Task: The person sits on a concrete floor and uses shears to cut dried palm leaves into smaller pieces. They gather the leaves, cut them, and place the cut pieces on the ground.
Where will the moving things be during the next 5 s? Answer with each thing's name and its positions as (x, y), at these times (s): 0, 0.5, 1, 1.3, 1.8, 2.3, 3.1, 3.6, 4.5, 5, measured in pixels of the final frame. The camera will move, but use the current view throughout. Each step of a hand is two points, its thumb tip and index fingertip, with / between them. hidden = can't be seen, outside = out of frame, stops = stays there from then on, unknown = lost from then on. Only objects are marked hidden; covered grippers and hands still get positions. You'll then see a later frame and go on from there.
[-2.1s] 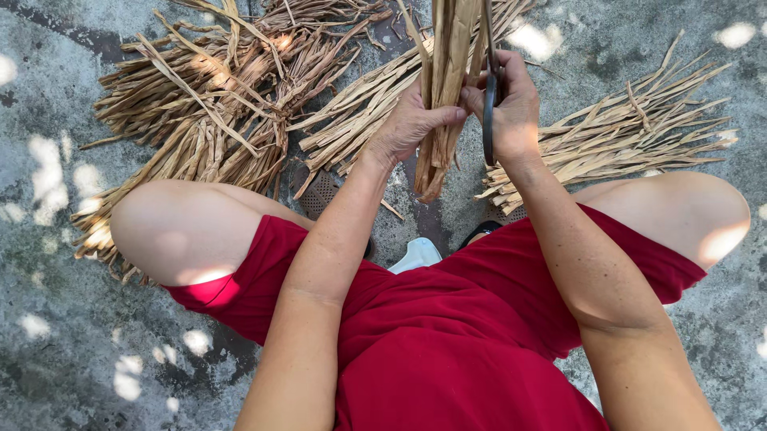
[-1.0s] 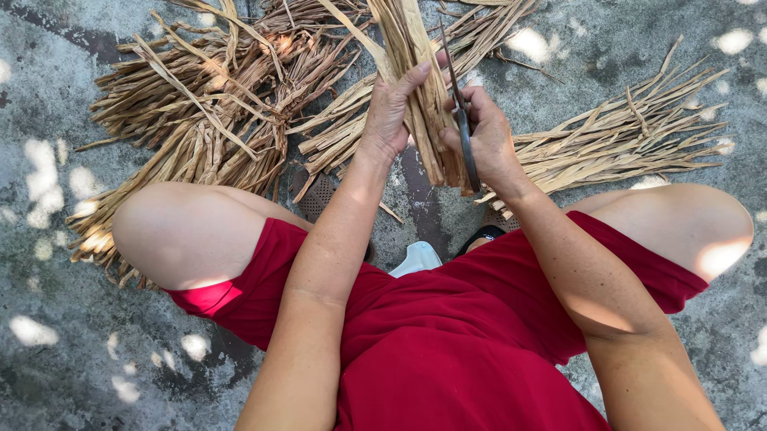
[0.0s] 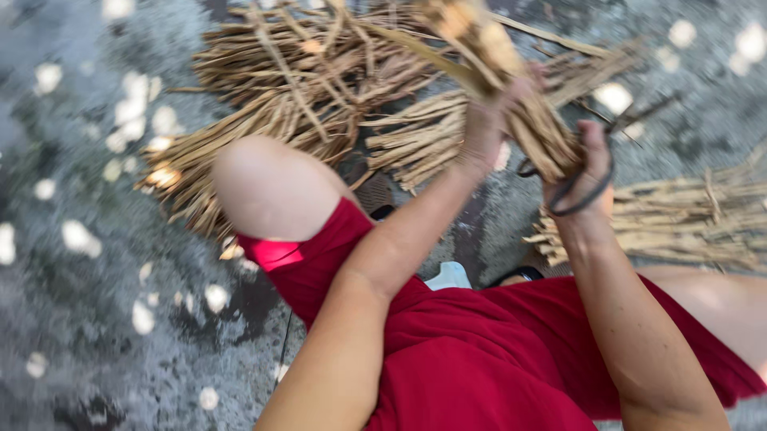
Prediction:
black metal shears: (596, 150) (585, 115) (548, 113) (528, 116) (468, 162) (532, 114) (699, 73) (689, 44) (614, 78) (611, 75)
bunch of dried palm leaves: (509, 78) (494, 31) (510, 3) outside outside outside outside outside outside outside
left hand: (522, 83)/(524, 64) (533, 77)/(538, 68) (532, 74)/(547, 51) outside outside outside outside/(492, 6) outside outside (511, 20)/(503, 14)
right hand: (596, 128)/(582, 125) (581, 96)/(564, 95) (504, 127)/(530, 101) (486, 133)/(508, 106) (438, 171)/(452, 138) (500, 101)/(521, 84) (650, 73)/(686, 44) (644, 44)/(670, 20) (579, 87)/(597, 60) (575, 87)/(583, 71)

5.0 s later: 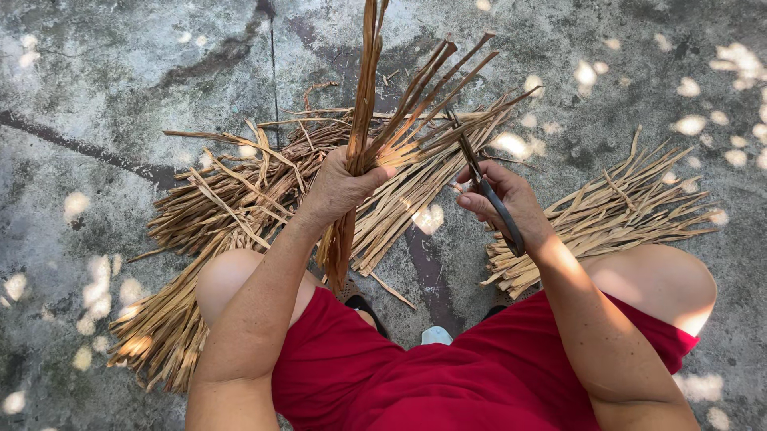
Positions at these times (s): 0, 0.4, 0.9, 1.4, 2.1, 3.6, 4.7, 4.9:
black metal shears: (482, 182) (479, 185) (493, 178) (491, 182) (492, 182) (479, 190) (502, 162) (514, 162)
bunch of dried palm leaves: (360, 156) (350, 155) (347, 158) (349, 162) (364, 169) (386, 181) (381, 190) (379, 192)
left hand: (391, 170)/(385, 166) (383, 168)/(375, 169) (376, 175)/(369, 177) (371, 160)/(367, 182) (389, 174)/(375, 195) (387, 180)/(382, 210) (391, 185)/(390, 210) (390, 185)/(380, 215)
right hand: (459, 199)/(463, 182) (458, 205)/(462, 190) (467, 188)/(474, 171) (466, 198)/(475, 174) (467, 197)/(477, 181) (455, 210)/(468, 181) (477, 183)/(486, 168) (485, 177)/(494, 160)

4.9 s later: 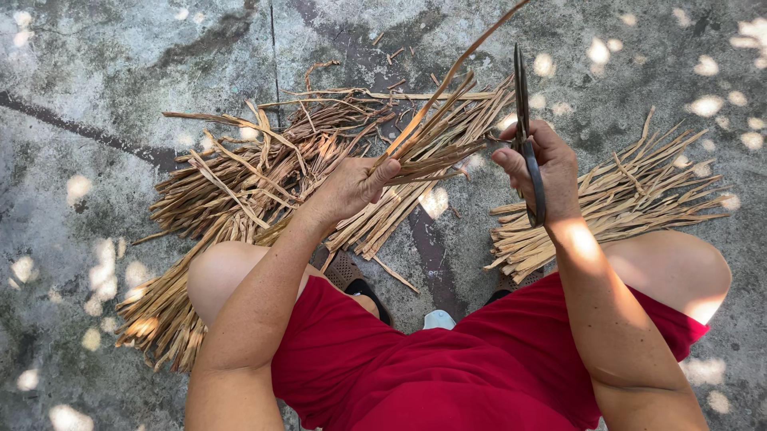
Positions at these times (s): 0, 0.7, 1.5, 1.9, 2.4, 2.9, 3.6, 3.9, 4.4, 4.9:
black metal shears: (525, 138) (555, 133) (467, 192) (454, 197) (473, 183) (440, 196) (757, 171) outside outside outside
bunch of dried palm leaves: (383, 170) (386, 196) (379, 172) (385, 173) (378, 169) (397, 123) (705, 136) (667, 145) (646, 212) (635, 204)
left hand: (395, 162)/(384, 194) (403, 187)/(382, 215) (388, 164)/(380, 196) (403, 167)/(402, 187) (407, 179)/(403, 172) (415, 110)/(426, 124) (589, 249)/(588, 205) (653, 182)/(652, 175) (583, 240)/(598, 204) (584, 242)/(584, 205)
right hand: (494, 153)/(503, 135) (521, 145)/(533, 132) (443, 215)/(463, 185) (435, 220)/(452, 185) (444, 196)/(458, 178) (408, 218)/(432, 165) (705, 146)/(697, 139) outside outside outside

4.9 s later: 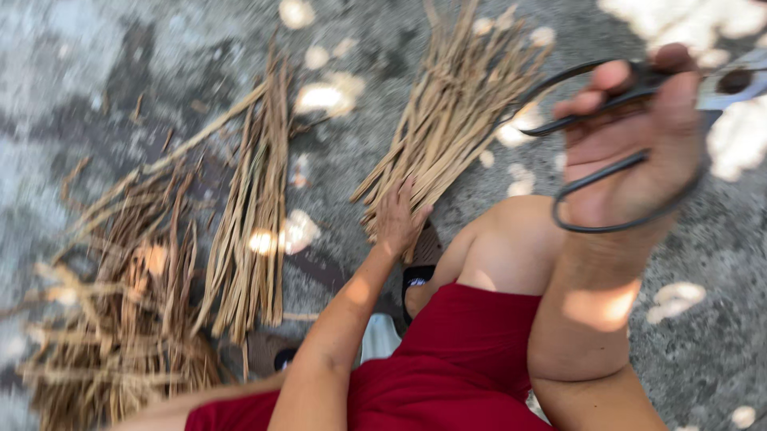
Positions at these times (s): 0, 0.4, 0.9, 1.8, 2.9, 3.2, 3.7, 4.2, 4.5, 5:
black metal shears: (665, 108) (504, 150) (394, 180) (370, 213) (348, 177) (334, 156) (333, 164) (335, 166) (304, 221) (288, 263)
bunch of dried palm leaves: hidden hidden (254, 206) (110, 146) (287, 155) (304, 136) (238, 93) (205, 176) (186, 186) (171, 239)
left hand: (428, 208)/(406, 175) (285, 243)/(257, 231) (269, 281)/(237, 271) (249, 252)/(244, 250) (308, 226)/(286, 219) (315, 216)/(292, 210) (284, 194)/(283, 190) (268, 215)/(259, 210) (268, 201)/(271, 192) (229, 247)/(254, 216)
right hand: (685, 88)/(653, 76) (528, 118)/(515, 110) (357, 185)/(358, 152) (321, 216)/(325, 190) (304, 184)/(312, 161) (290, 166)/(299, 146) (290, 175)/(296, 156) (293, 178)/(301, 158) (256, 229)/(273, 198) (271, 270)/(267, 245)

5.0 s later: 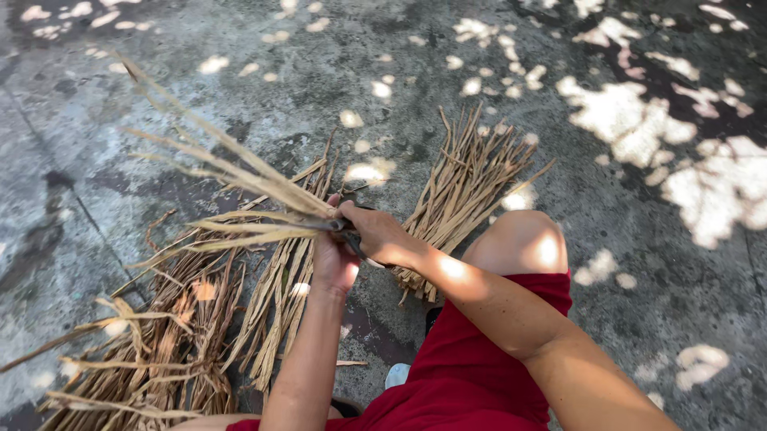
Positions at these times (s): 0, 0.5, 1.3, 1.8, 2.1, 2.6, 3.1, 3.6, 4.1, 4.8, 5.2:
black metal shears: (356, 237) (330, 294) (349, 245) (355, 216) (353, 220) (358, 201) (367, 190) (358, 201) (373, 203) (348, 219) (344, 236)
bunch of dried palm leaves: (282, 204) (181, 222) (189, 259) (223, 256) (228, 256) (224, 258) (233, 261) (245, 258) (238, 252) (250, 256) (241, 262)
left hand: (322, 210)/(338, 198) (184, 193)/(191, 190) (203, 235)/(211, 224) (247, 255)/(254, 245) (257, 260)/(259, 245) (246, 258)/(251, 257) (253, 261)/(253, 250) (265, 270)/(268, 256) (253, 261)/(252, 278) (264, 262)/(260, 255) (256, 262)/(257, 263)
right hand: (343, 242)/(343, 221) (324, 310)/(321, 286) (330, 268)/(321, 239) (337, 240)/(335, 214) (338, 241)/(337, 217) (343, 226)/(343, 203) (350, 213)/(352, 197) (347, 221)/(347, 207) (351, 233)/(349, 209) (332, 241)/(335, 227) (332, 256)/(332, 244)

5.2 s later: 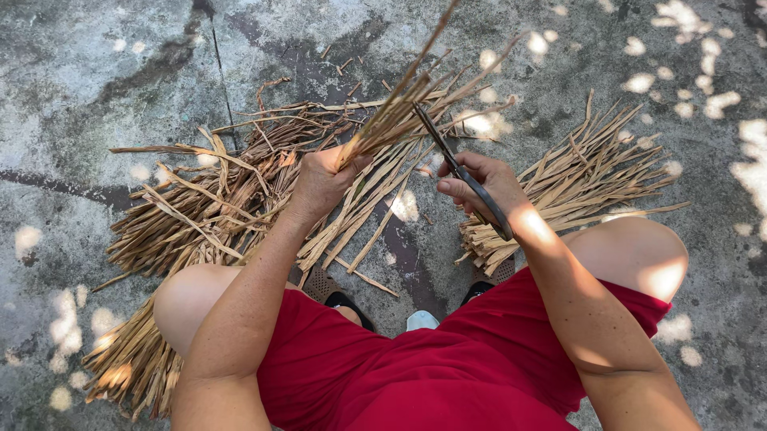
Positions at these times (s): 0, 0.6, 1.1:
black metal shears: (459, 171) (478, 156) (512, 141)
bunch of dried palm leaves: (354, 150) (346, 147) (317, 141)
left hand: (369, 156)/(365, 158) (363, 155)/(359, 169) (337, 146)/(341, 136)
right hand: (440, 184)/(442, 174) (454, 168)/(458, 159) (489, 140)/(491, 132)

